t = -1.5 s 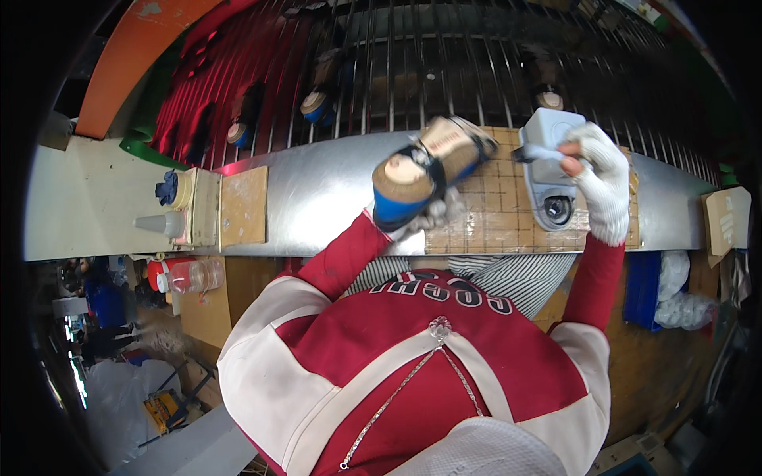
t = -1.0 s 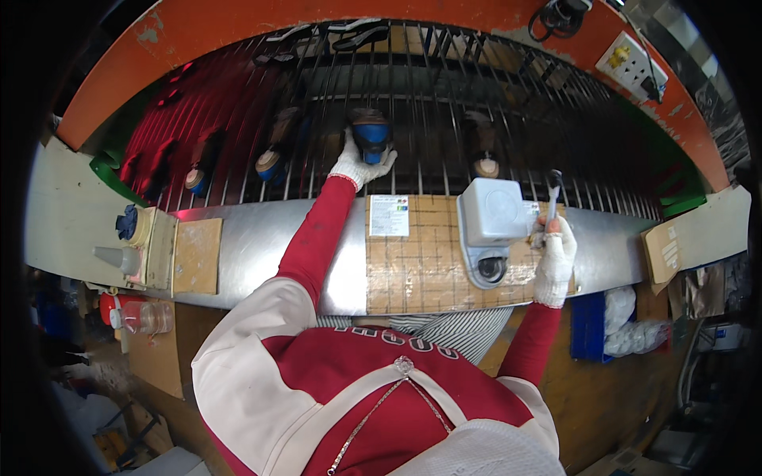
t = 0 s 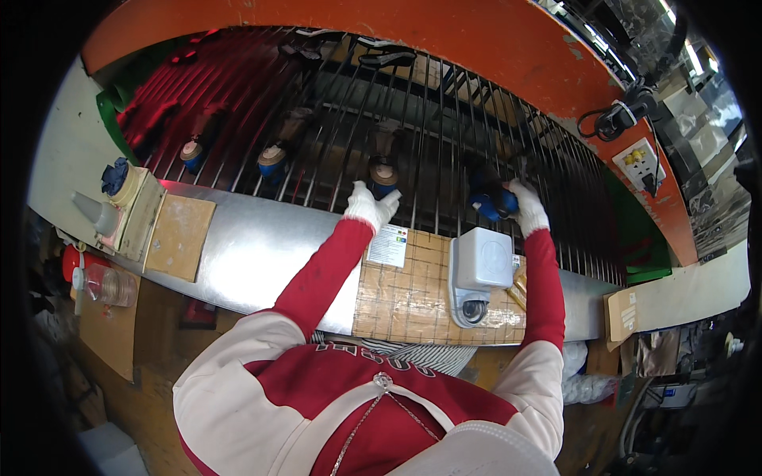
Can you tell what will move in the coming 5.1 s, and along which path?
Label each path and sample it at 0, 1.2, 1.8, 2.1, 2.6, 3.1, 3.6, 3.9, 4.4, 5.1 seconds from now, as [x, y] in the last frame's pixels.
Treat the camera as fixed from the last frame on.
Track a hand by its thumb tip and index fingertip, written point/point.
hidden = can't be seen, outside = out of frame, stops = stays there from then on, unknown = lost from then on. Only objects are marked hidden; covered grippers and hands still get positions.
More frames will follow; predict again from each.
black-strapped sandal on blue last: [489, 194] [291, 260] [395, 299] [408, 297] [395, 296] [401, 287] [400, 273] [400, 279] [395, 272] [395, 269]
white-handled glue brush: [522, 170] [484, 314] [478, 306] [440, 294] [444, 257] [436, 283] [425, 293] [435, 268] [420, 295] [426, 309]
left hand: [361, 178]/[378, 193] [345, 292]/[329, 244] [386, 264]/[393, 258] [401, 278]/[406, 271] [392, 283]/[399, 280] [398, 265]/[404, 262] [397, 252]/[402, 249] [398, 258]/[405, 258] [394, 252]/[397, 241] [386, 250]/[398, 224]
right hand: [507, 181]/[507, 184] [491, 330]/[497, 332] [484, 325]/[488, 325] [451, 317]/[460, 307] [460, 281]/[469, 273] [457, 291]/[462, 282] [438, 317]/[440, 309] [449, 294]/[458, 285] [432, 315]/[441, 303] [434, 329]/[434, 323]

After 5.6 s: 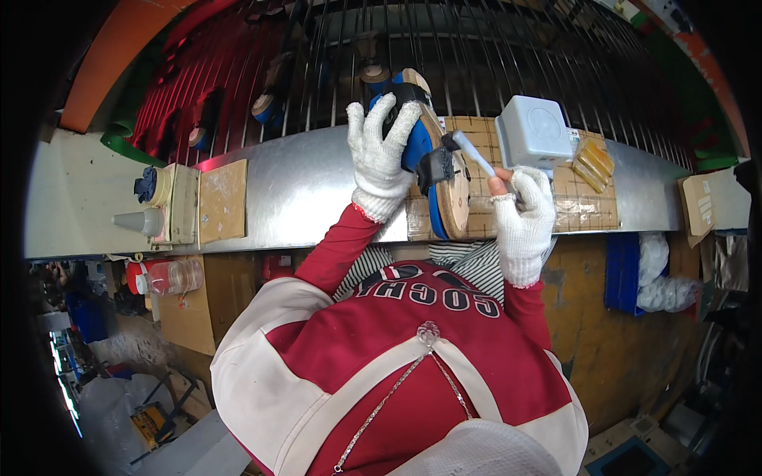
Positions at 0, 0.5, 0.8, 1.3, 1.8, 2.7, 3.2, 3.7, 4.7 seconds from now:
black-strapped sandal on blue last: [431, 155] [438, 144] [443, 145] [447, 143] [455, 138] [471, 197] [444, 185] [424, 174] [450, 187]
white-handled glue brush: [474, 156] [483, 186] [486, 160] [487, 164] [489, 134] [500, 129] [549, 193] [549, 204] [487, 121]
left hand: [417, 138]/[412, 105] [428, 133]/[421, 91] [432, 133]/[423, 89] [438, 140]/[423, 87] [463, 204]/[456, 145] [461, 252]/[485, 208] [418, 172]/[453, 161] [385, 134]/[429, 141] [450, 190]/[450, 165]
right hand: [491, 182]/[497, 175] [497, 209]/[499, 201] [500, 185]/[506, 177] [501, 183]/[506, 172] [502, 152]/[506, 136] [516, 145]/[516, 134] [559, 209]/[561, 206] [563, 222]/[565, 222] [508, 148]/[515, 140]

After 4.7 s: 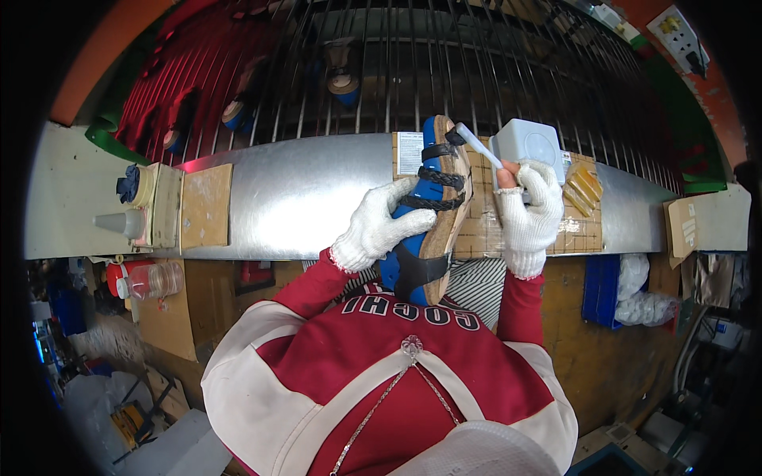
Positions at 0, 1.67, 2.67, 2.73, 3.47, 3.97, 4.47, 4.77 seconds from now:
black-strapped sandal on blue last: [433, 212] [446, 204] [437, 192] [436, 185] [440, 205] [447, 196] [424, 207] [416, 213]
white-handled glue brush: [477, 146] [487, 193] [478, 216] [477, 211] [540, 223] [497, 249] [472, 234] [470, 254]
left hand: [433, 216]/[435, 187] [440, 178]/[442, 166] [443, 169]/[434, 153] [443, 166]/[435, 149] [424, 172]/[437, 174] [440, 173]/[438, 157] [427, 203]/[413, 170] [418, 198]/[409, 169]
right hand: [496, 176]/[504, 167] [503, 217]/[505, 209] [500, 230]/[507, 218] [502, 228]/[508, 216] [555, 240]/[561, 243] [511, 266]/[516, 255] [493, 254]/[500, 244] [489, 266]/[494, 255]

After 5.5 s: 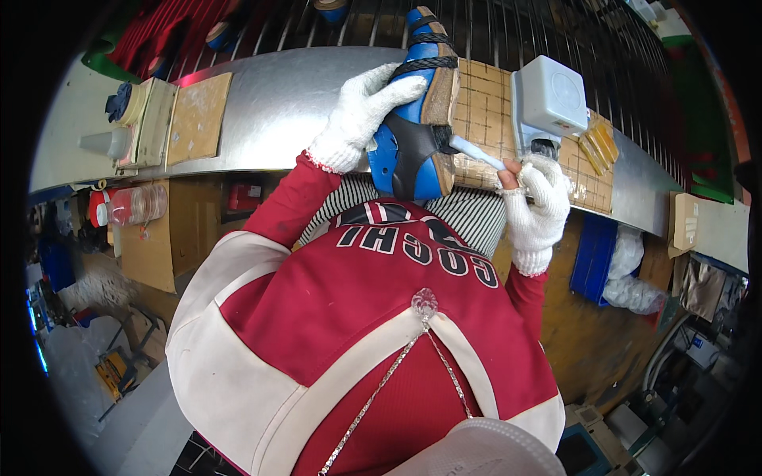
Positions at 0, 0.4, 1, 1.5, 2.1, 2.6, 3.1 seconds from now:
black-strapped sandal on blue last: [419, 109] [417, 108] [401, 126] [413, 114] [417, 42] outside [429, 6]
white-handled glue brush: [476, 152] [480, 156] [447, 131] [483, 104] [539, 124] [549, 171] hidden
left hand: [420, 82]/[420, 73] [407, 64]/[433, 78] [411, 108]/[447, 132] [384, 71]/[438, 94] [415, 39]/[443, 53] outside/[431, 4] [396, 9]/[436, 21]
right hand: [500, 176]/[508, 163] [493, 175]/[500, 162] [473, 146]/[477, 128] [511, 135]/[519, 129] [549, 152]/[553, 150] [555, 199]/[560, 200] [630, 227]/[581, 139]

